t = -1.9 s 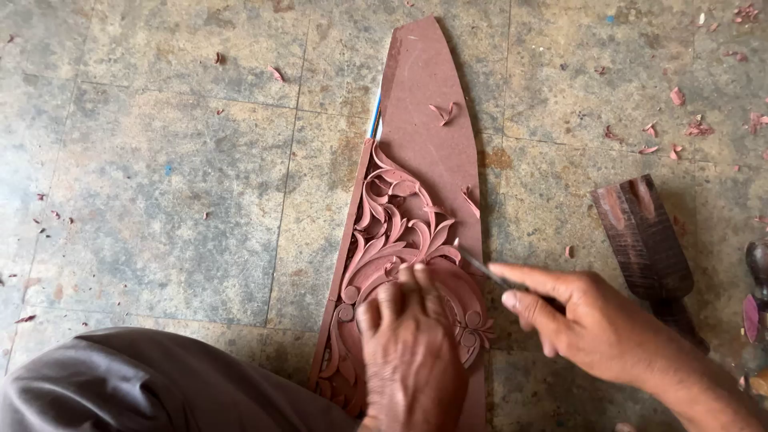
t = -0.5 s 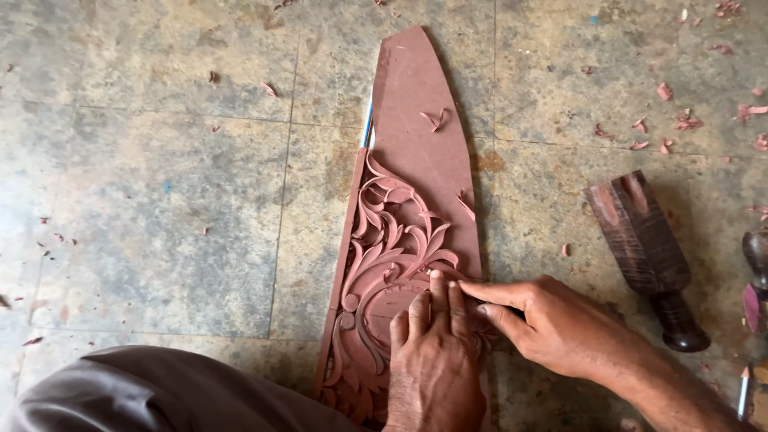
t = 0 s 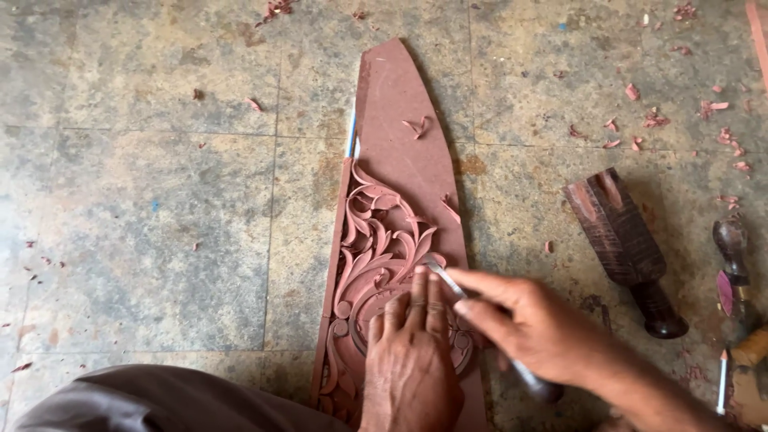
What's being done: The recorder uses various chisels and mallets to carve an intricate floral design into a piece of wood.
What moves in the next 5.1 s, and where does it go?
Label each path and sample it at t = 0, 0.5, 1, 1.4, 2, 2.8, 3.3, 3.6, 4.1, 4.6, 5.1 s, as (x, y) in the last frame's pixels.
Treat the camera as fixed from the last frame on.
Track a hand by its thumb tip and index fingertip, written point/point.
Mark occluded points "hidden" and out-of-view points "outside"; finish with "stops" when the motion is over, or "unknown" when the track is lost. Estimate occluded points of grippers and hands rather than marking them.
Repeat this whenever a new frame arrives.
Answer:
black-handled bent chisel: (486, 322) (486, 306) (487, 309) (460, 340) (435, 306) (443, 309) (490, 316) (515, 302) (523, 309) (527, 302) (532, 287)
left hand: (431, 343)/(430, 270) (433, 351)/(448, 281) (453, 331)/(454, 332) (448, 331)/(446, 325) (441, 333)/(437, 325) (442, 326)/(443, 323) (432, 310)/(432, 296) (459, 337)/(466, 287) (464, 337)/(446, 293) (464, 334)/(457, 290) (478, 329)/(451, 268)
right hand: (463, 314)/(444, 277) (475, 320)/(457, 281) (476, 321)/(461, 281) (486, 352)/(459, 315) (474, 341)/(451, 309) (481, 343)/(456, 309) (484, 332)/(488, 297) (503, 312)/(516, 286) (508, 314)/(521, 294) (512, 308)/(523, 286) (519, 294)/(529, 275)

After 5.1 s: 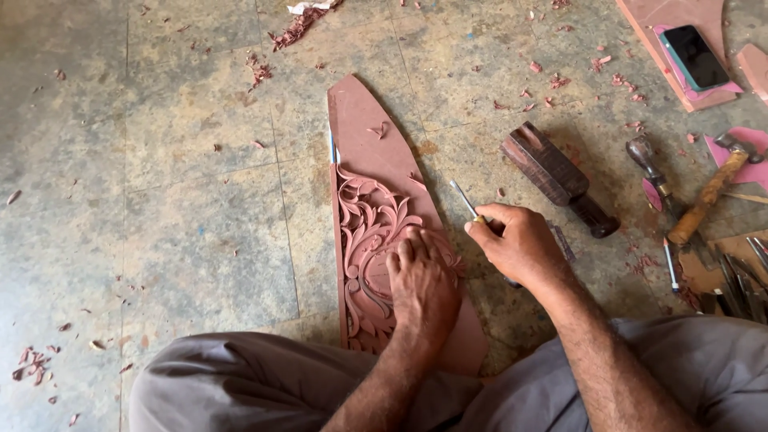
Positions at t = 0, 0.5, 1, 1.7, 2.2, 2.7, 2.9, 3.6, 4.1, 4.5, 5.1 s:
pink carved floral panel: (384, 228) (384, 228) (384, 228) (383, 259) (385, 244) (389, 253) (387, 257) (394, 275) (383, 281) (377, 268) (397, 276)
black-handled bent chisel: (480, 220) (487, 218) (474, 247) (454, 254) (459, 233) (448, 215) (447, 210) (436, 211) (431, 216) (437, 209) outside
left hand: (454, 273)/(418, 229) (477, 333)/(486, 327) (345, 298)/(325, 309) (343, 303)/(310, 275) (364, 294)/(354, 294) (435, 300)/(425, 293) (438, 302)/(425, 319) (511, 319)/(506, 311) (489, 350)/(474, 329) (472, 333)/(467, 300) (463, 324)/(458, 291)
right hand: (470, 227)/(477, 213) (472, 221)/(479, 209) (469, 259)/(471, 247) (448, 265)/(448, 255) (452, 244)/(447, 231) (442, 224)/(441, 218) (444, 220)/(441, 213) (433, 220)/(429, 218) (430, 227)/(428, 212) (435, 218)/(432, 196) outside

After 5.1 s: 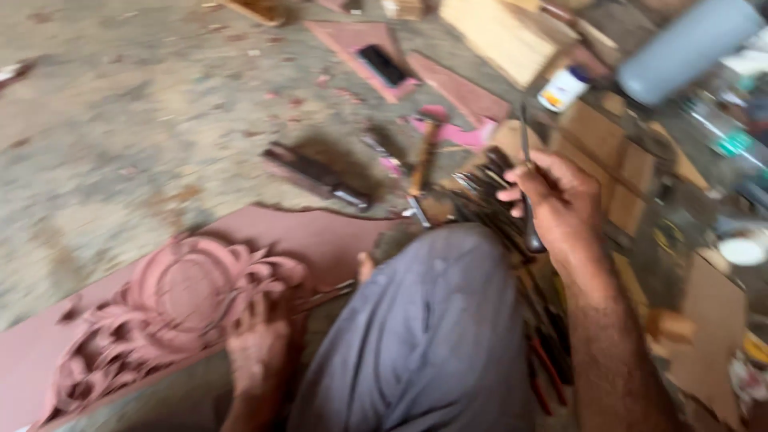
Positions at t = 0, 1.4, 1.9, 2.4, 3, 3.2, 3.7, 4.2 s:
pink carved floral panel: (186, 298) (193, 310) (161, 336) (161, 336) (169, 303) (168, 295) (187, 295) (187, 295)
black-handled gouge with brass ferrule: hidden hidden hidden hidden (216, 341) (210, 356) (209, 364) (208, 364)
left hand: (289, 315)/(273, 289) (294, 300)/(280, 285) (161, 378)/(114, 345) (214, 401)/(181, 354) (163, 381)/(73, 339) (159, 360)/(11, 349) (168, 346)/(37, 341) (168, 345)/(56, 339)
right hand: (520, 170)/(515, 158) (522, 295)/(521, 292) unknown

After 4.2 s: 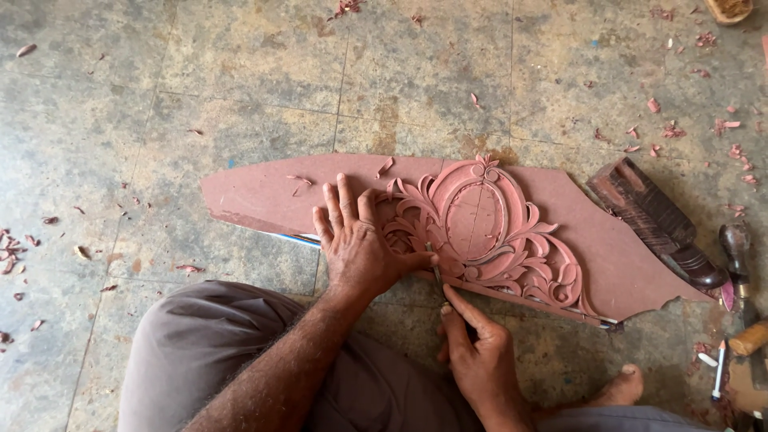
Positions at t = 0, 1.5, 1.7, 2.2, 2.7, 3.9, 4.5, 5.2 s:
black-handled gouge with brass ferrule: (445, 302) (449, 300) (447, 299) (444, 297) (440, 297) (464, 294) (449, 293) (444, 284)
left hand: (435, 263)/(372, 188) (425, 227)/(357, 181) (443, 260)/(371, 182) (441, 258)/(370, 189) (439, 256)/(366, 190) (385, 190)/(360, 187) (446, 260)/(370, 187) (445, 254)/(375, 189)
right hand: (446, 313)/(445, 287) (447, 313)/(449, 283) (447, 310)/(446, 282) (446, 305)/(445, 278) (444, 304)/(443, 280) (466, 305)/(465, 278) (450, 303)/(450, 276) (443, 293)/(446, 267)

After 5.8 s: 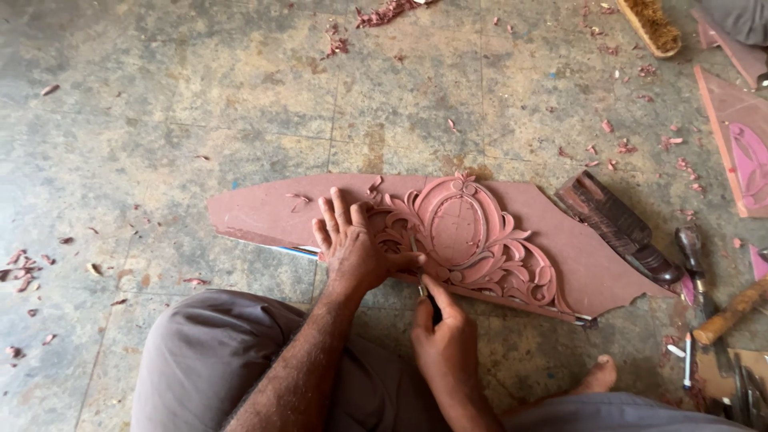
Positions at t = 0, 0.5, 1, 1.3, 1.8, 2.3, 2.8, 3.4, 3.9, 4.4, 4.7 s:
black-handled gouge with brass ferrule: (424, 290) (422, 282) (422, 289) (421, 283) (416, 281) (410, 276) (429, 279) (422, 291) (419, 290) stops
left hand: (423, 259)/(354, 202) (422, 255)/(355, 203) (421, 262)/(352, 202) (421, 258)/(354, 202) (420, 253)/(354, 203) (416, 249)/(356, 200) (419, 241)/(350, 196) (411, 255)/(368, 186) (420, 267)/(368, 194) (418, 264)/(372, 197) (416, 260)/(371, 197)
right hand: (423, 298)/(425, 274) (420, 289)/(422, 263) (423, 296)/(424, 273) (419, 295)/(423, 271) (412, 291)/(419, 263) (406, 290)/(414, 259) (427, 283)/(430, 262) (420, 303)/(423, 277) (419, 300)/(421, 277) stops

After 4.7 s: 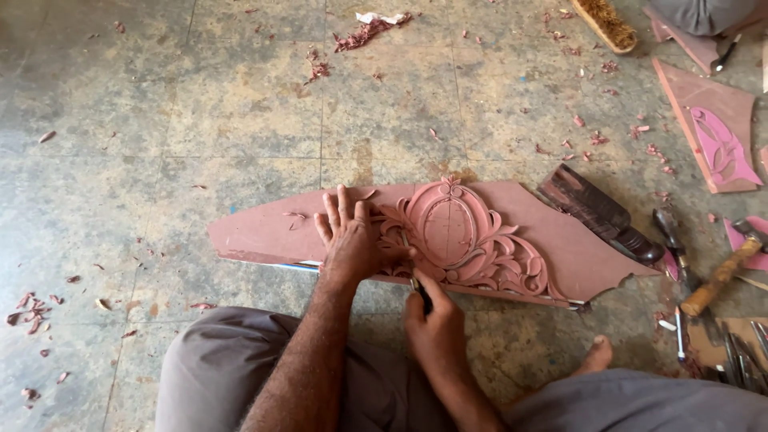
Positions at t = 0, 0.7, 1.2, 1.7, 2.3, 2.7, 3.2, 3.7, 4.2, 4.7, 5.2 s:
black-handled gouge with brass ferrule: (416, 284) (413, 284) (398, 279) (503, 248) (432, 283) (423, 293) (420, 290) (402, 282) (516, 250) (450, 269) (414, 316)
left hand: (415, 259)/(365, 204) (414, 260)/(362, 203) (408, 250)/(368, 204) (404, 211)/(401, 207) (359, 197)/(346, 164) (419, 268)/(363, 191) (418, 268)/(364, 190) (409, 260)/(368, 191) (412, 224)/(371, 177) (398, 202)/(397, 191) (372, 250)/(329, 194)
right hand: (418, 294)/(419, 272) (411, 294)/(412, 273) (392, 286)/(399, 263) (501, 260)/(501, 237) (429, 298)/(431, 268) (420, 306)/(420, 280) (418, 302)/(418, 279) (394, 289)/(400, 263) (511, 259)/(512, 239) (450, 282)/(448, 259) (428, 306)/(425, 288)

